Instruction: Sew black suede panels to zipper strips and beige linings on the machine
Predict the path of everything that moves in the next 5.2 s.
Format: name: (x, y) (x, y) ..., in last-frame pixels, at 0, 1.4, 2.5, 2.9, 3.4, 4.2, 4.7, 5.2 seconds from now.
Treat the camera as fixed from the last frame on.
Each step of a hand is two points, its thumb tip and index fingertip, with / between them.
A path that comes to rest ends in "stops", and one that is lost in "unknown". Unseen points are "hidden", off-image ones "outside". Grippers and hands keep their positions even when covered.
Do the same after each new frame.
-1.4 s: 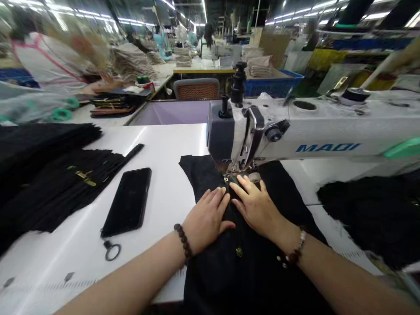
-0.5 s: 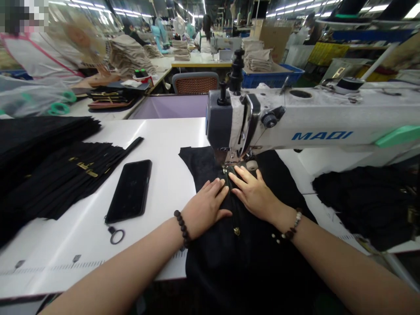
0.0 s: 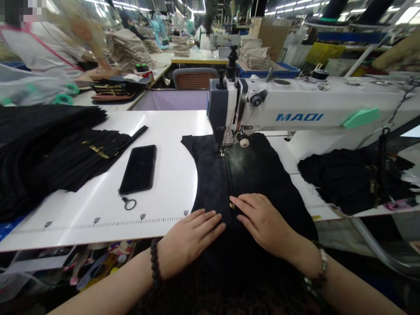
black suede panel with zipper: (240, 199) (243, 201) (245, 189) (244, 187) (245, 186) (248, 185) (244, 185) (245, 191)
left hand: (209, 236)/(225, 226) (214, 226)/(221, 214) (224, 239)/(234, 222) (231, 227)/(232, 222) (234, 223)/(236, 223) (237, 217)/(238, 220) (235, 218)/(232, 228) (230, 225)/(230, 229)
right hand: (241, 215)/(230, 202) (246, 229)/(236, 228) (261, 219)/(254, 206) (261, 217)/(253, 205) (262, 217)/(256, 206) (263, 215)/(256, 207) (263, 223)/(254, 204) (257, 229)/(247, 200)

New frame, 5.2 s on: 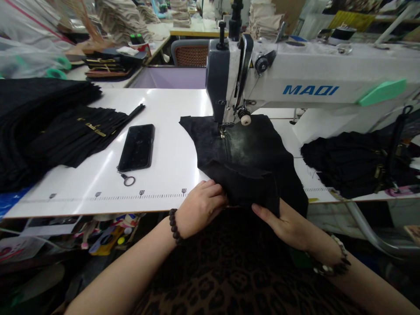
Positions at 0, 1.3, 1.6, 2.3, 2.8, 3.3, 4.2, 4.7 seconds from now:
black suede panel with zipper: (243, 171) (239, 193) (240, 188) (237, 182) (235, 179) (234, 179) (233, 173) (233, 168)
left hand: (227, 203)/(226, 206) (200, 183)/(202, 186) (215, 191)/(216, 179) (223, 209)/(231, 199) (214, 206)/(229, 200) (214, 209)/(227, 200) (220, 200)/(228, 188) (218, 194)/(227, 181)
right hand: (252, 206)/(244, 180) (257, 256)/(234, 211) (247, 255)/(232, 216) (241, 199)/(230, 184) (237, 199)/(228, 185) (237, 198)/(228, 184) (236, 187)/(228, 174) (234, 178)/(227, 167)

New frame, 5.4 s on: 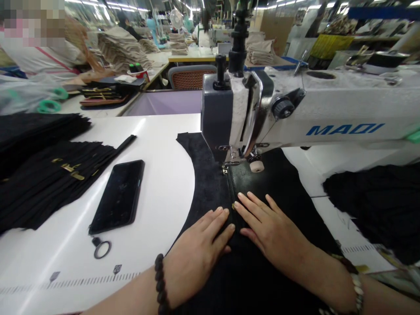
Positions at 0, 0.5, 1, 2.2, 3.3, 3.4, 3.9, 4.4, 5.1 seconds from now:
black suede panel with zipper: (241, 212) (240, 201) (238, 192) (239, 186) (235, 180) (236, 180) (234, 176) (233, 176) (243, 202)
left hand: (227, 245)/(235, 227) (225, 225)/(234, 210) (225, 210)/(233, 198) (225, 201)/(231, 190) (224, 193)/(230, 185) (224, 191)/(230, 183) (224, 185)/(229, 179) (224, 183)/(229, 178) (219, 188)/(222, 182)
right hand: (243, 225)/(234, 206) (240, 207)/(231, 189) (238, 195)/(229, 179) (233, 171)/(232, 171) (236, 176)/(232, 173) (236, 176)/(234, 178) (238, 173)/(234, 176) (241, 168)/(234, 174) (245, 185)/(245, 180)

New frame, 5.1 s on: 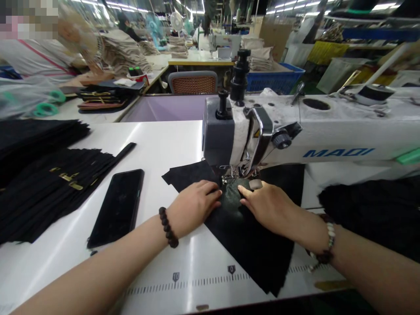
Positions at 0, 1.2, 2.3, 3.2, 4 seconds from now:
black suede panel with zipper: (243, 214) (251, 219) (243, 221) (244, 224) (243, 220)
left hand: (219, 200)/(222, 193) (224, 208)/(220, 188) (229, 215)/(227, 192) (228, 212)/(228, 190) (228, 207)/(225, 189)
right hand: (244, 197)/(244, 191) (281, 213)/(287, 196) (235, 203)/(230, 186) (234, 200)/(229, 184) (232, 196)/(229, 182)

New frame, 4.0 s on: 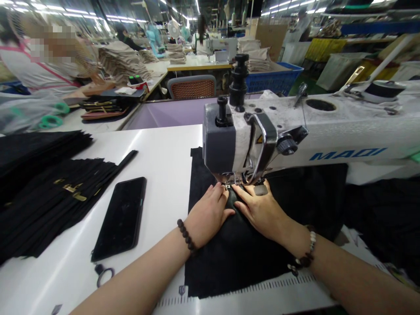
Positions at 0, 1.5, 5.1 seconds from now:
black suede panel with zipper: (249, 226) (210, 193) hidden
left hand: (233, 213)/(229, 194) (193, 185)/(189, 173) outside
right hand: (237, 201)/(232, 187) (258, 202)/(252, 188) outside/(302, 299)

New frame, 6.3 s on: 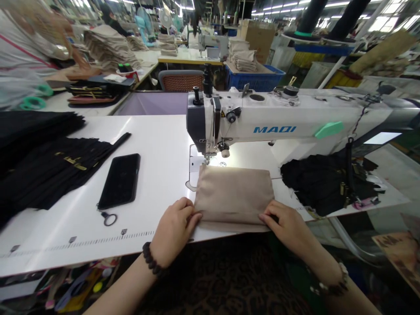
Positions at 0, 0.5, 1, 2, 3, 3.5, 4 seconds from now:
beige lining piece: (233, 198) (242, 207) (243, 197) (230, 196) (227, 194) (229, 195) (231, 195)
left hand: (199, 212)/(195, 219) (197, 202)/(212, 195) (206, 177)/(213, 171) (201, 226)/(214, 220) (213, 227)/(218, 209) unknown
right hand: (262, 213)/(267, 223) (250, 229)/(245, 223) (219, 189)/(212, 179) (210, 186)/(200, 178) (272, 210)/(261, 201) (320, 158)/(322, 161) (329, 158)/(320, 159)

